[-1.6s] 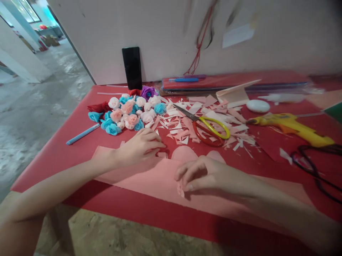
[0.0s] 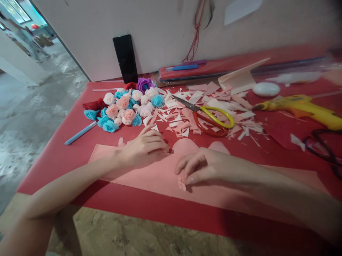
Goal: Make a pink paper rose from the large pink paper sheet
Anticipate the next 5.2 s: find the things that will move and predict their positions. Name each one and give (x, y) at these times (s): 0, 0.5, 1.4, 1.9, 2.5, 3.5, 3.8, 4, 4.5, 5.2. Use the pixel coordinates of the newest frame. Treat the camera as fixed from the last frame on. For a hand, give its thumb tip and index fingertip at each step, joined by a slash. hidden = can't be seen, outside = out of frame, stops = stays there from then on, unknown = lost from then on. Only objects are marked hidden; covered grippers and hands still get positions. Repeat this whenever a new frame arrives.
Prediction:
left hand: (167, 153)/(169, 151) (167, 150)/(172, 149) (162, 150)/(166, 152) (165, 148)/(163, 151) (165, 149)/(164, 152) (161, 152)/(162, 152) (162, 152)/(161, 152) (161, 152)/(160, 151) (162, 151)/(160, 153) (172, 154)/(163, 155)

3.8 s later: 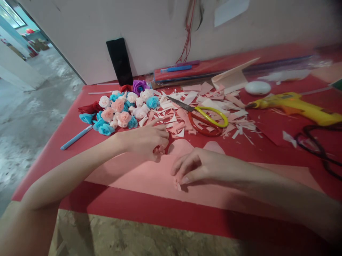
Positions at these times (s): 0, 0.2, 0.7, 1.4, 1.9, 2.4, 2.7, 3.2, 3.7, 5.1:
pink paper rose on a wire stem: (177, 183) (177, 183) (177, 183) (177, 184) (177, 183) (186, 146) (194, 148) (200, 155) (197, 170) (175, 177)
small pink paper petal: (161, 150) (161, 151) (161, 150) (160, 151) (160, 149) (170, 140) (176, 146) (177, 152) (182, 161) hidden
left hand: (158, 153)/(157, 153) (157, 153)/(157, 153) (159, 153)/(156, 154) (168, 155)/(160, 156) (162, 145)/(162, 147) (171, 139)/(167, 139) (175, 149)/(174, 149) (176, 152)/(175, 152) (180, 160)/(177, 155) (178, 176)/(182, 176)
right hand: (182, 184)/(185, 191) (181, 184)/(184, 191) (179, 184)/(184, 191) (180, 183)/(184, 191) (179, 182)/(184, 191) (182, 150)/(179, 147) (190, 149)/(185, 145) (196, 155)/(193, 155) (191, 161)/(189, 165) (178, 173)/(181, 181)

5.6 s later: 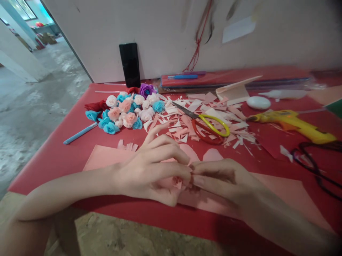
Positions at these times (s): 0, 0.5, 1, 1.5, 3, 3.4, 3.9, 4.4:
pink paper rose on a wire stem: (178, 182) (183, 178) (188, 174) (194, 170) (176, 199) (177, 200) (192, 186) (197, 166)
left hand: (179, 177)/(185, 181) (185, 197)/(185, 194) unknown
right hand: (185, 181)/(182, 189) (193, 193)/(186, 203) (197, 196)/(185, 201) (199, 179)/(197, 181) (185, 212)/(176, 210) (183, 208)/(179, 214) (187, 189)/(189, 207) (192, 170)/(188, 183)

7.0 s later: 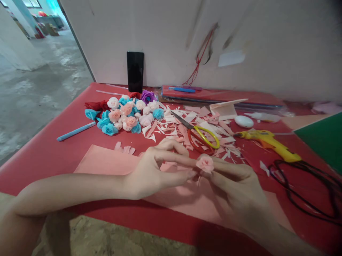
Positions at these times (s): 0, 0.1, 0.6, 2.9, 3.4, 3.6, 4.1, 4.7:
pink paper rose on a wire stem: (205, 164) (207, 163) (223, 156) (217, 209) (215, 190) (211, 186) (202, 167) (204, 163)
left hand: (198, 178)/(211, 168) (197, 179)/(213, 169) (188, 151)/(205, 146) (203, 190)/(220, 190) (201, 185)/(216, 163) (206, 186)/(212, 159) (193, 173)/(199, 148) (197, 168)/(199, 140)
right hand: (194, 167)/(195, 177) (195, 166)/(197, 179) (211, 163)/(212, 163) (215, 195)/(206, 206) (210, 178)/(208, 191) (203, 177)/(203, 191) (198, 171)/(199, 164) (197, 176)/(202, 172)

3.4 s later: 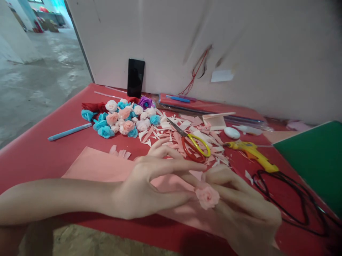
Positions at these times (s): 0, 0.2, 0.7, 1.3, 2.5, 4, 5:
pink paper rose on a wire stem: (207, 196) (203, 193) (195, 174) (198, 171) (190, 179) (177, 183) (183, 183)
left hand: (194, 191)/(209, 171) (199, 193)/(205, 167) (188, 180)/(193, 156) (191, 175)/(193, 149) (190, 188)/(192, 158) (188, 194)/(197, 176) (183, 196)/(200, 182)
right hand: (203, 185)/(201, 198) (196, 184)/(196, 198) (191, 178)/(193, 171) (191, 182)/(196, 179) (181, 189)/(188, 186) (193, 196)/(180, 204) (195, 188)/(184, 195)

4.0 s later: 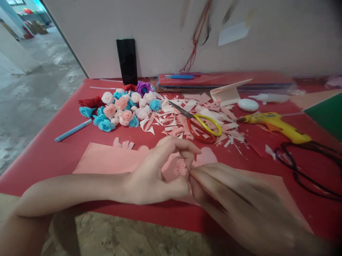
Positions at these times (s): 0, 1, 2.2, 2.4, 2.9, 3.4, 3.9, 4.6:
pink paper rose on a wire stem: (181, 168) (187, 167) (186, 170) (187, 171) (189, 173) (191, 176) (188, 165) (189, 168)
left hand: (193, 178)/(201, 158) (188, 180)/(205, 164) (199, 167)/(189, 163) (192, 165)/(191, 166) (195, 168)/(189, 169) (180, 164)/(199, 169) (192, 182)/(193, 179) (195, 179)/(183, 177)
right hand: (199, 179)/(187, 188) (200, 171)/(189, 179) (202, 171)/(201, 191) (205, 172)/(207, 194) (206, 172)/(212, 200) (197, 184)/(207, 206) (197, 186)/(208, 201) (197, 183)/(201, 192)

